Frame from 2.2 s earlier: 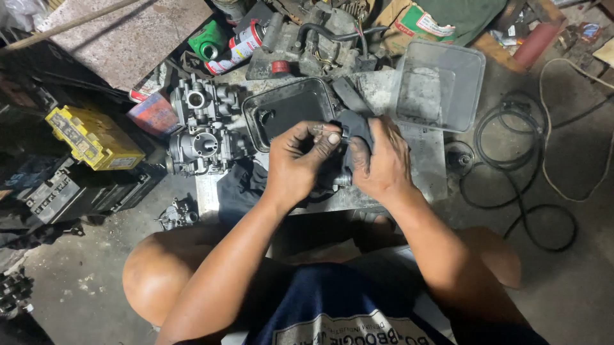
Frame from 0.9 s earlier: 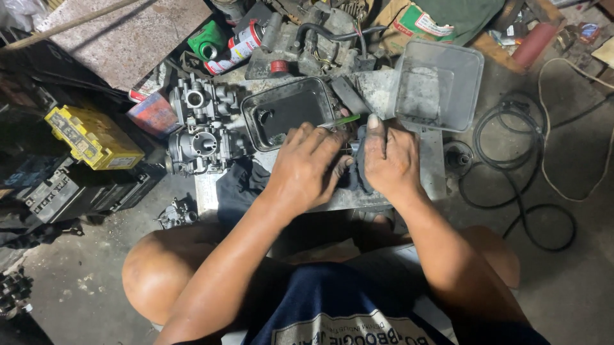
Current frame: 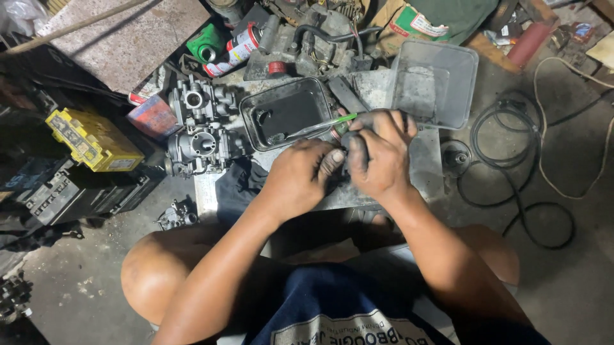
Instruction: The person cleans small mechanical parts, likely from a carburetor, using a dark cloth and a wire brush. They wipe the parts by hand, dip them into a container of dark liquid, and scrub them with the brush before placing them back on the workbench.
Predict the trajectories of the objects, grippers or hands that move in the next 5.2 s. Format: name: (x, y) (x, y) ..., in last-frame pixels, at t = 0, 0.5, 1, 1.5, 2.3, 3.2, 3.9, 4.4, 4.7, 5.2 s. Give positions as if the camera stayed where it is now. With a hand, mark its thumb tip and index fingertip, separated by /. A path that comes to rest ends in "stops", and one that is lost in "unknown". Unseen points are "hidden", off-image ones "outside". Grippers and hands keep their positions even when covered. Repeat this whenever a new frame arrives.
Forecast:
dark grey cloth: (349, 144) (351, 144) (343, 154) (375, 143) (361, 138) (359, 140) (347, 136) (353, 125) (341, 132) (341, 138)
metal throttle slide with needle: hidden hidden hidden (348, 155) (352, 136) (346, 133) (340, 129) (328, 139) (330, 154) (334, 157)
left hand: (343, 154)/(337, 159) (337, 160)/(335, 154) (330, 171)/(327, 168) (332, 152)/(331, 171) (334, 145)/(344, 150) (326, 138)/(332, 148) (338, 139)/(325, 127) (334, 148)/(320, 135) (336, 161)/(327, 145) (334, 167)/(324, 150)
right hand: (351, 140)/(358, 147) (359, 133)/(357, 147) (336, 167)/(354, 158) (400, 151)/(385, 126) (389, 113)/(365, 133) (360, 122)/(356, 124) (348, 129)/(349, 124) (374, 114)/(353, 116) (347, 142)/(344, 136) (344, 148)/(342, 140)

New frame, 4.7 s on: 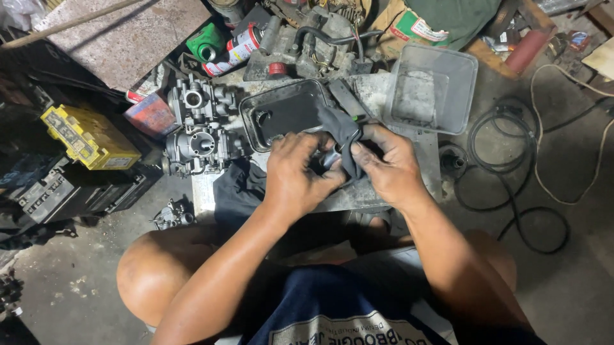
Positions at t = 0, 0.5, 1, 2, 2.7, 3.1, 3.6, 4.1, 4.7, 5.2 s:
dark grey cloth: (342, 136) (339, 143) (386, 127) (358, 144) stops
metal throttle slide with needle: (331, 158) (334, 161) (337, 164) (357, 155) (370, 158) (403, 133) (401, 136) (388, 137) (365, 141) (336, 151)
small carburetor body: hidden hidden hidden (336, 168) (336, 168) (346, 178) (337, 173) (329, 176) (302, 172) (292, 169)
left hand: (336, 165)/(328, 149) (335, 171)/(325, 154) (336, 181)/(322, 157) (356, 168)/(349, 146) (368, 169)/(363, 147) (347, 199)/(345, 162) (333, 187)/(335, 185) (326, 189)/(326, 170) (318, 190)/(313, 168) (310, 188)/(304, 164)
right hand: (348, 146)/(345, 140) (345, 152)/(343, 144) (400, 103)/(394, 107) (368, 150)/(356, 150) (374, 158)/(370, 155) (417, 134)/(410, 139) (415, 134)/(406, 139) (400, 135)/(395, 128) (375, 139)/(374, 129) (341, 149)/(342, 132)

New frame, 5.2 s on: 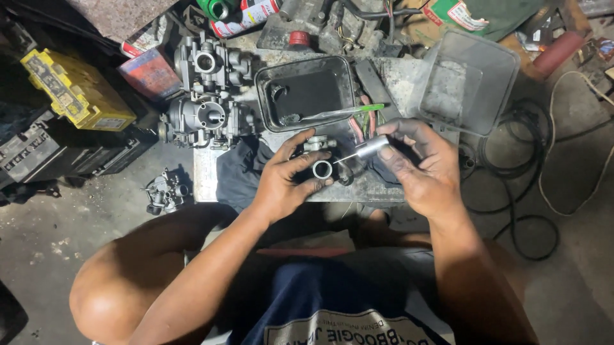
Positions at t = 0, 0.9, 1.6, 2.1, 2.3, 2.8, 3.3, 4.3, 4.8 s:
metal throttle slide with needle: (371, 147) (363, 153) (357, 159) (345, 166) (343, 169) (341, 172) (346, 171) (342, 169) (342, 169)
small carburetor body: (320, 162) (324, 164) (326, 161) (328, 162) (328, 163) (330, 165) (334, 164) stops
left hand: (329, 180)/(327, 154) (333, 181)/(329, 149) (338, 181)/(331, 146) stops
right hand: (378, 145)/(382, 125) (370, 153)/(368, 138) (353, 163)/(352, 150) (343, 173)/(339, 158) (338, 177)/(335, 160) stops

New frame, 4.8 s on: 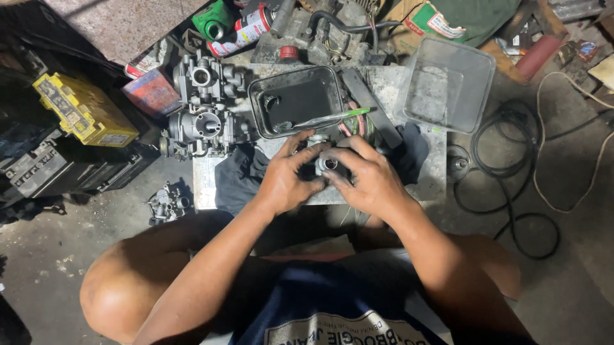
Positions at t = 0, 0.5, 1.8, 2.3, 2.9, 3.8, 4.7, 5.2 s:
small carburetor body: (322, 159) (322, 166) (323, 192) (317, 180) (320, 160) (318, 170) (311, 167) (311, 165)
left hand: (326, 179)/(325, 146) (325, 184)/(324, 149) (322, 194)/(322, 155) (319, 191)/(320, 153) (328, 176)/(327, 143) (326, 184)/(328, 149) (318, 181)/(313, 146) (318, 184)/(320, 144)
right hand: (328, 172)/(324, 157) (327, 176)/(321, 161) (348, 186)/(337, 165) (333, 178)/(325, 168) (329, 171)/(328, 161) (330, 193)/(331, 175) (312, 114)/(306, 102) (273, 110)/(265, 99)

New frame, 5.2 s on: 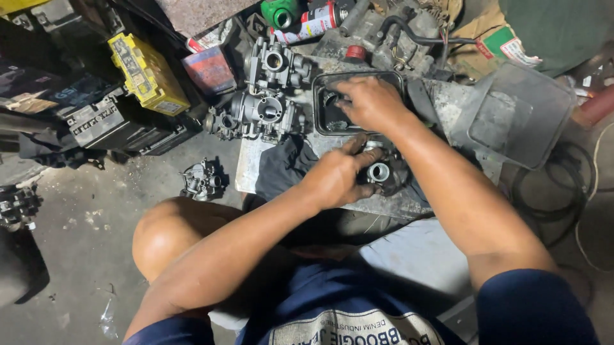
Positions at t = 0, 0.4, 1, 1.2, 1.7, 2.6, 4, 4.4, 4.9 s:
small carburetor body: (379, 170) (381, 170) (403, 171) (408, 168) (408, 166) (385, 172) stops
round carburetor cap: (330, 98) (337, 100) (379, 97) (388, 100) (394, 99) (398, 92) (389, 106) stops
left hand: (373, 189)/(383, 150) (373, 192)/(385, 154) (394, 196)/(406, 158) (402, 194)/(397, 167) (405, 192)/(390, 167) (393, 93)/(390, 66) (375, 119)/(395, 88) (388, 113)/(405, 78) (393, 113)/(409, 78)
right hand: (340, 107)/(334, 94) (342, 108)/(340, 99) (392, 97)/(388, 92) (402, 100)/(401, 97) (397, 100)/(402, 96) (404, 100)/(408, 84) (394, 107)/(406, 100) (393, 104)/(402, 98) (392, 106)/(400, 96)

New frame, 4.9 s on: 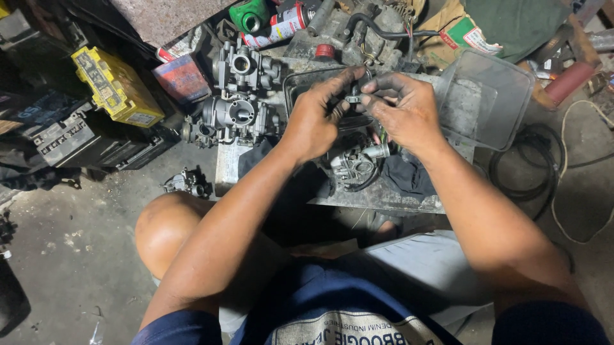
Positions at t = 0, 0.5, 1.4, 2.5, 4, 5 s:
dark grey cloth: (406, 175) (406, 175) (406, 175) (406, 175) (453, 177) (466, 176)
round carburetor cap: (352, 98) (357, 94) (353, 93) (409, 115) (440, 166) (437, 157)
left hand: (355, 106)/(365, 71) (355, 95)/(356, 70) (345, 87)/(356, 81) (348, 109)/(355, 95) (441, 168)/(441, 159) (433, 152)/(436, 148)
right hand: (355, 99)/(361, 89) (364, 88)/(361, 84) (365, 88)/(360, 85) (404, 122)/(405, 112) (451, 186)/(462, 169) (459, 165)/(477, 153)

